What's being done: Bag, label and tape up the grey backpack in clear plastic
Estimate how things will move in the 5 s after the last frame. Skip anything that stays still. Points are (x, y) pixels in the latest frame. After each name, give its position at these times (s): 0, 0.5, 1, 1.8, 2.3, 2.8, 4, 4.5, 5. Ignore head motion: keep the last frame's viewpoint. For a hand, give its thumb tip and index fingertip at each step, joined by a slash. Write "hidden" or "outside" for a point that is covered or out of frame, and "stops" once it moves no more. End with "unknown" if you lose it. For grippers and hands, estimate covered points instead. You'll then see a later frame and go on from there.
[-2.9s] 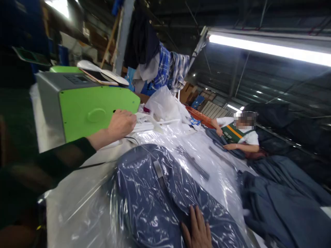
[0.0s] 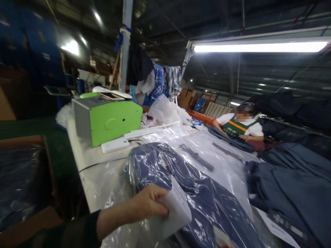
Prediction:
white sheet of barcode stickers: (173, 210) (125, 135) (126, 138) (118, 142) stops
small barcode label: hidden hidden hidden outside outside (183, 244) (194, 219) (194, 177) (192, 179)
left hand: (168, 216)/(177, 207) (129, 130)/(129, 125) (129, 137)/(127, 137) (182, 231)/(172, 246) (185, 240)/outside (179, 233)/(170, 242) (175, 183)/(178, 185) (181, 198)/(184, 189) (177, 197)/(187, 194)

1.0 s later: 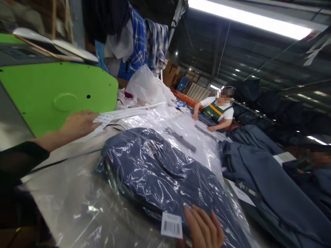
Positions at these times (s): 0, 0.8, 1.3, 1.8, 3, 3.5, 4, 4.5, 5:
white sheet of barcode stickers: (98, 124) (86, 130) stops
small barcode label: hidden outside outside outside (193, 220) (188, 170) (183, 168) (182, 169) (182, 170)
left hand: (102, 124)/(99, 125) outside outside outside (168, 179)/(171, 179) (173, 188)/(175, 178) (169, 187)/(178, 182) stops

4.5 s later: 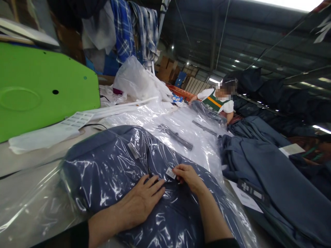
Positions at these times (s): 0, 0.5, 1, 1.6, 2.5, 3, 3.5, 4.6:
right hand: (173, 170)/(174, 174) (172, 170)/(173, 174) (174, 166)/(174, 169) (173, 166)/(174, 170) (174, 166)/(173, 170) (172, 168)/(172, 171) (172, 168)/(171, 171) (169, 193)/(169, 185)

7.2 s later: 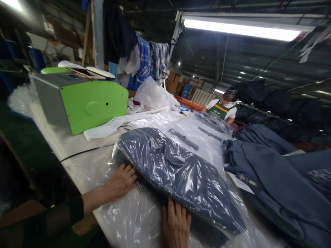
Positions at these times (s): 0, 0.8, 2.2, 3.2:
grey backpack in clear plastic bag: (178, 176) (180, 173) (183, 179) (177, 183)

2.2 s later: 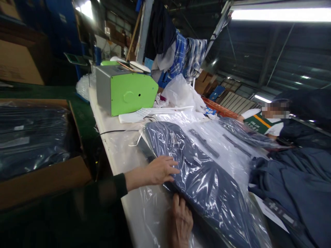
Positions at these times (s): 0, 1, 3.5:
grey backpack in clear plastic bag: (199, 178) (193, 180) (197, 178)
left hand: (171, 180)/(176, 177) (166, 184)/(170, 182) (162, 188)/(160, 186)

